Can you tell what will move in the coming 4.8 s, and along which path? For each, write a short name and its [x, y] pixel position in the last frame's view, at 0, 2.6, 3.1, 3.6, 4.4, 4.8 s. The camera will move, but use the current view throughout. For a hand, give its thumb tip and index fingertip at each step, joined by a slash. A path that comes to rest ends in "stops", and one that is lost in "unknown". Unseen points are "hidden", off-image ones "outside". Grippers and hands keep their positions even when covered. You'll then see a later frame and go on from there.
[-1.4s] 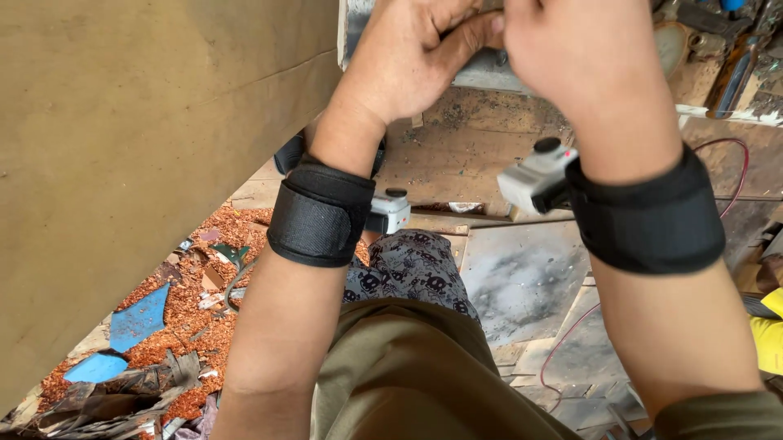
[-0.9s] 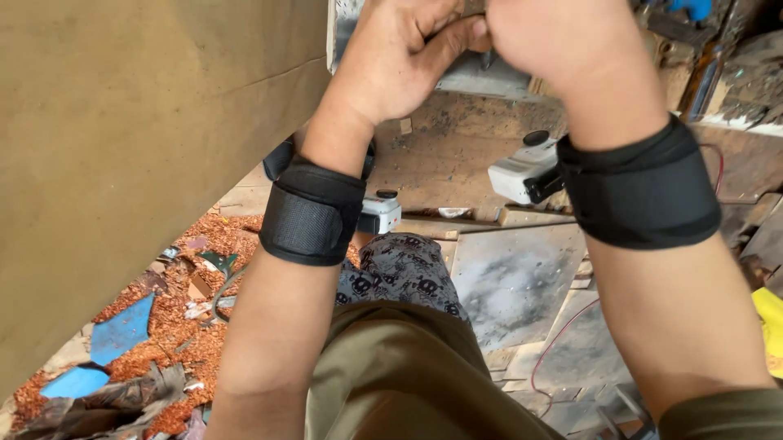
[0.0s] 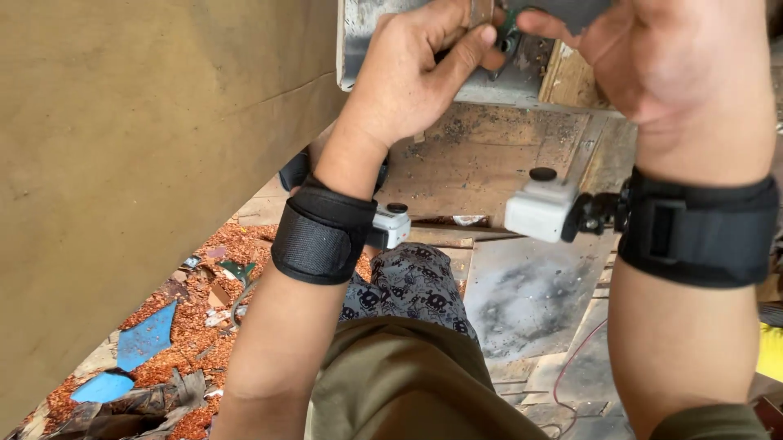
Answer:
curved brown ring-like band: [482, 12] hidden hidden hidden [518, 36] [469, 4]
dark folded sandpaper piece: hidden hidden hidden hidden [572, 41] [644, 49]
left hand: [488, 36]/[497, 24] [484, 59]/[484, 65] unknown
right hand: [572, 5]/[561, 28] [527, 49]/[532, 58] [542, 72]/[535, 85] [535, 79]/[526, 80] [592, 57]/[564, 62] [679, 65]/[631, 53]

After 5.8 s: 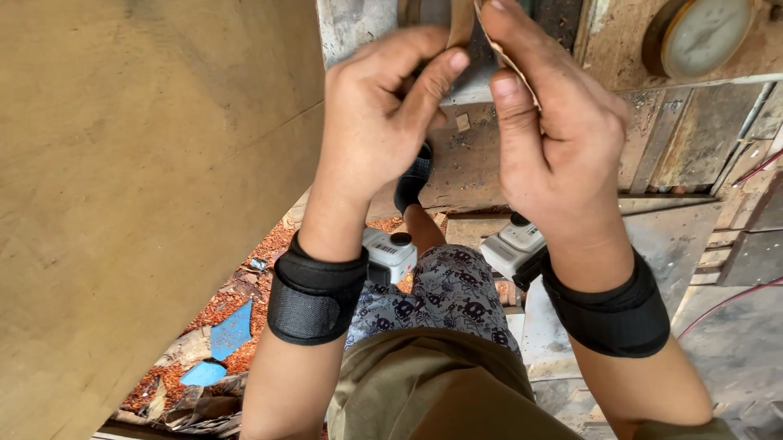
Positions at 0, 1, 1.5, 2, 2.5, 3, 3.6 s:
curved brown ring-like band: [461, 22] [447, 19] [458, 14] [466, 11] [457, 30] [431, 17] outside
dark folded sandpaper piece: [508, 59] [551, 21] [540, 61] [533, 73] [558, 39] [508, 26] outside
left hand: [461, 54]/[451, 29] [301, 22]/[442, 17] [319, 52]/[422, 15] [340, 71]/[412, 17] [467, 80]/[439, 43] [445, 66]/[430, 11] [412, 8]/outside
right hand: [505, 69]/[507, 20] [545, 54]/outside [566, 56]/[549, 15] [502, 62]/[515, 12] [532, 33]/[549, 6] [490, 36]/[501, 17] outside

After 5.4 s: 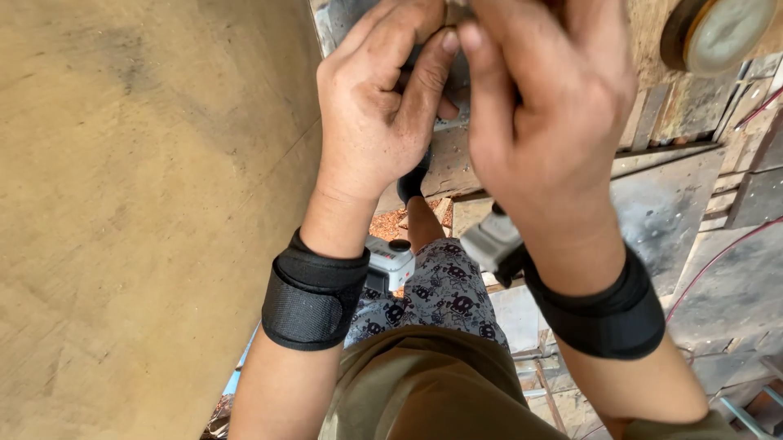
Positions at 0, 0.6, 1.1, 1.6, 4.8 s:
curved brown ring-like band: [454, 12] [461, 27] [467, 23] hidden [476, 16]
dark folded sandpaper piece: hidden hidden [484, 7] hidden [526, 68]
left hand: [449, 43]/[451, 17] [460, 49]/[461, 22] [474, 45]/[474, 24] [500, 54]/[498, 42] outside/[446, 10]
right hand: [489, 46]/[477, 21] outside/[489, 4] [515, 11]/[513, 2] [555, 50]/[547, 26] [483, 92]/[495, 55]

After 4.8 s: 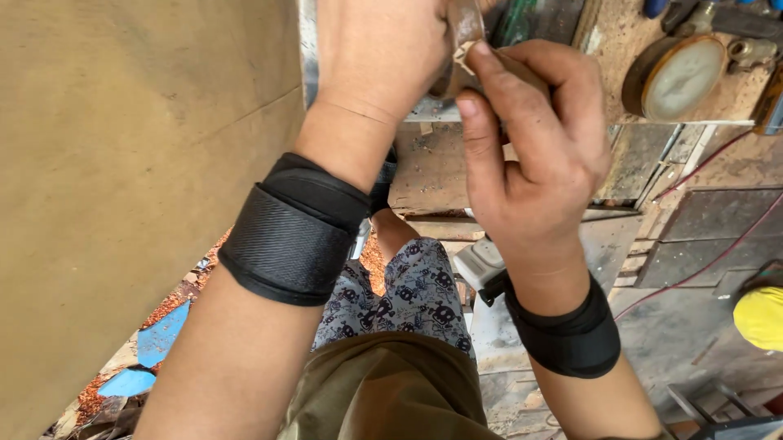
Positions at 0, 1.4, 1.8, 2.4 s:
dark folded sandpaper piece: [508, 71] [541, 65] [547, 60] [533, 105]
right hand: [463, 89]/[480, 52] [487, 73]/[498, 33] [490, 75]/[500, 33] [492, 100]/[502, 62]

